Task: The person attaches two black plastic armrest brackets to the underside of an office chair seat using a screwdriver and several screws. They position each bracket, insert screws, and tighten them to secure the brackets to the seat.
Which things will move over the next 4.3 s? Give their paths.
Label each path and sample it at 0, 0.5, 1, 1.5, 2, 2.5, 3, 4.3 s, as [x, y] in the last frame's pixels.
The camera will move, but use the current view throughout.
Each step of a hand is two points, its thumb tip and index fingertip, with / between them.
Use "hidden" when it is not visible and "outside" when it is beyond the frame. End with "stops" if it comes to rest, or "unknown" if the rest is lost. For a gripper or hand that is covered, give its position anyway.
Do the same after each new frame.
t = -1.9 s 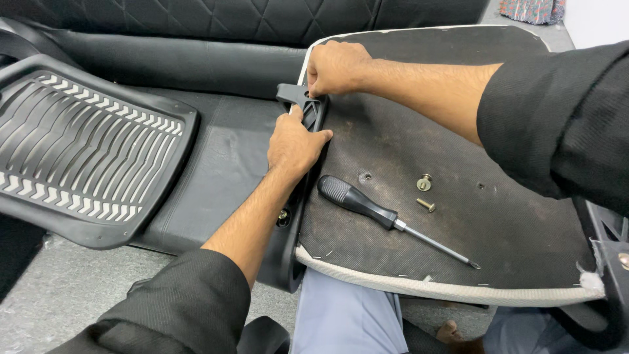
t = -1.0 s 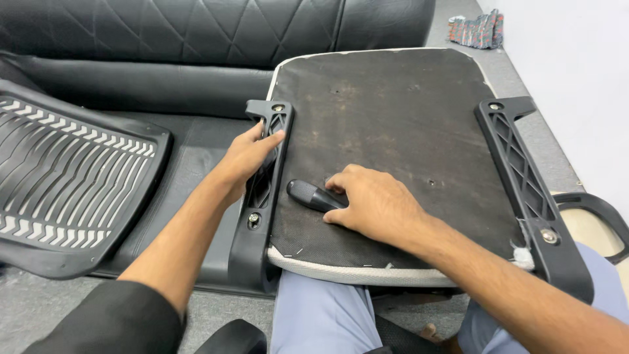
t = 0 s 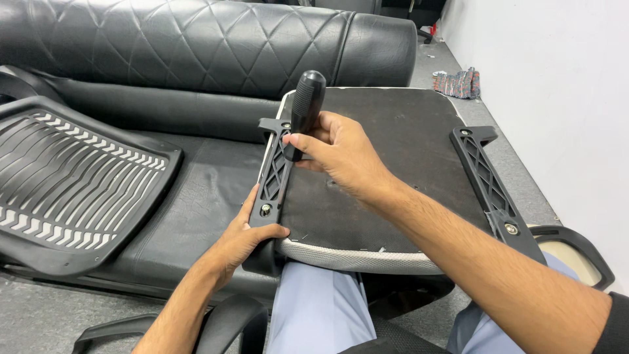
black-handled screwdriver: [293, 149] [278, 150] [272, 149] [267, 149] [265, 145] [265, 146] [254, 151] [254, 146]
left hand: [287, 233]/[255, 187] [287, 236]/[256, 187] [289, 236]/[256, 188] [288, 236]/[259, 186] [289, 235]/[256, 187] [289, 233]/[256, 187] [270, 197]/[264, 192] [260, 187]/[262, 179]
right hand: [291, 136]/[287, 128] [280, 144]/[275, 128] [275, 144]/[270, 127] [255, 157]/[262, 151] [257, 157]/[261, 141] [250, 156]/[252, 138] [245, 166]/[258, 154] [245, 155]/[241, 142]

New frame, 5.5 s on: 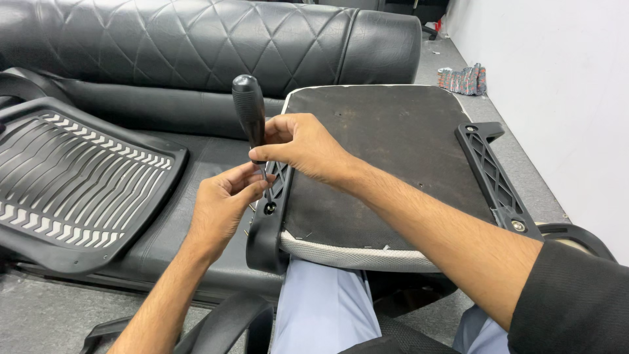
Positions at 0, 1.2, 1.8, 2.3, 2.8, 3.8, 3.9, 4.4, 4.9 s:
left hand: [266, 182]/[266, 165] [268, 183]/[266, 168] [267, 187]/[267, 178] [264, 187]/[267, 175] [268, 192]/[269, 183] [269, 196]/[269, 185] [269, 196]/[268, 186] [270, 192]/[271, 186] [267, 183]/[265, 176]
right hand: [253, 153]/[253, 142] [246, 150]/[247, 138] [253, 156]/[256, 140] [251, 153]/[253, 140] [247, 159]/[254, 146] [251, 159]/[242, 146] [248, 159]/[246, 145] [245, 156]/[240, 145] [244, 157]/[238, 142]

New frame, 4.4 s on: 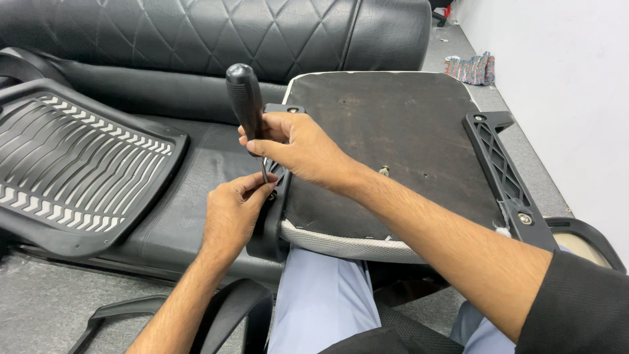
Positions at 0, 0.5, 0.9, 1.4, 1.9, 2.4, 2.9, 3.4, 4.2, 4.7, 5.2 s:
right hand: [247, 146]/[241, 135] [246, 147]/[240, 132] [250, 149]/[257, 134] [258, 144]/[246, 131] [253, 149]/[249, 133] [257, 155]/[255, 140] [263, 145]/[253, 130] [257, 150]/[264, 136] [259, 149]/[251, 130] [257, 151]/[256, 138] [256, 154]/[255, 140]

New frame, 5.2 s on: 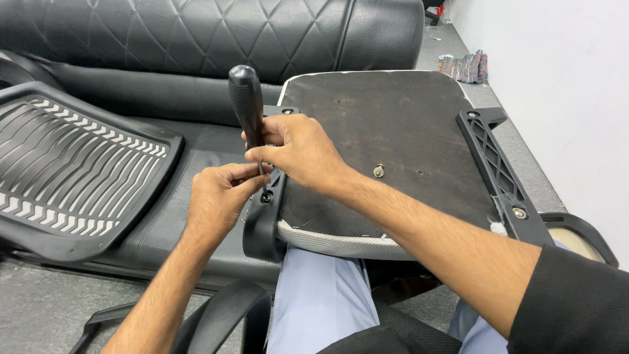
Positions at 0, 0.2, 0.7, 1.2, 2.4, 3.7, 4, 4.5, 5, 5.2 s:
black-handled screwdriver: [254, 139] [255, 139] [332, 94] [414, 169] stops
black plastic armrest bracket: [275, 175] [275, 175] [275, 175] [271, 168] [277, 162] [277, 168] stops
left hand: [266, 179]/[266, 170] [267, 179]/[267, 171] [261, 174]/[259, 163] [288, 202]/[259, 180] [293, 194]/[263, 154] [284, 161]/[284, 182] [286, 161]/[286, 178] [286, 161]/[286, 179] [292, 159]/[256, 131] [300, 146]/[274, 109]
right hand: [250, 154]/[248, 140] [252, 155]/[255, 143] [325, 97]/[323, 99] [403, 168]/[410, 184] [399, 174]/[405, 175] stops

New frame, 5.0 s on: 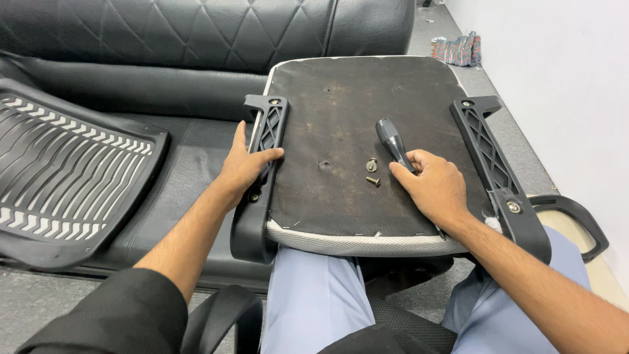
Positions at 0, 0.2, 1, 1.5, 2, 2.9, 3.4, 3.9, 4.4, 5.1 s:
black-handled screwdriver: [407, 166] [406, 166] [403, 170] [402, 169] [403, 169] [428, 168] [427, 166] [418, 166] [414, 161] [413, 165]
brass screw with washer: [371, 165] [371, 165] [371, 165] [371, 165] [371, 165] [371, 165] [371, 165] [371, 165] [388, 164] [385, 163]
left hand: [280, 155]/[241, 126] [289, 140]/[259, 101] [287, 130]/[267, 105] [286, 131]/[270, 107] [290, 136]/[256, 105] [372, 189]/[366, 179] [326, 156]/[326, 157] [371, 175]/[361, 152] [385, 162]/[369, 169] [382, 160]/[380, 163]
right hand: [392, 166]/[400, 166] [392, 168]/[399, 167] [389, 169]/[396, 168] [389, 171]/[395, 172] [390, 170]/[396, 173] [427, 150]/[413, 158] [424, 148]/[416, 169] [405, 156]/[410, 181] [399, 157]/[397, 161] [388, 166]/[384, 162]

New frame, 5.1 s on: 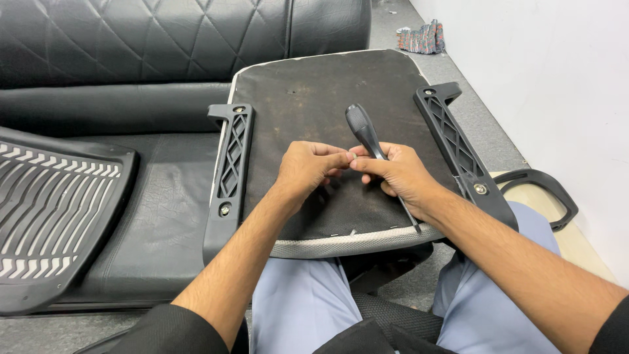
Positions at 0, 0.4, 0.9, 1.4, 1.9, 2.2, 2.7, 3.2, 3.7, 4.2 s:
black-handled screwdriver: [380, 158] [375, 160] [376, 164] [378, 177] [376, 180] [380, 179] [388, 170] [434, 123] [363, 160] [259, 163]
brass screw with washer: [351, 160] [348, 165] [345, 174] [343, 174] [343, 174] [343, 174] [343, 174] [343, 174] [343, 174] hidden
brass screw: hidden hidden [320, 189] [302, 201] [302, 201] [302, 201] [302, 201] [302, 201] [302, 201] hidden
left hand: [349, 157]/[348, 160] [335, 162]/[333, 162] [323, 189]/[321, 181] [260, 172]/[232, 144] [254, 178]/[236, 175] [255, 177]/[230, 174] [258, 172]/[231, 169] [256, 170]/[233, 167] [258, 168]/[238, 168] [268, 167]/[248, 148]
right hand: [356, 162]/[352, 159] [352, 167]/[350, 166] [354, 169]/[353, 171] [359, 180]/[365, 187] [360, 182]/[364, 189] [363, 180]/[367, 187] [372, 167]/[383, 183] [423, 132]/[434, 122] [346, 152]/[366, 162] [280, 142]/[280, 144]

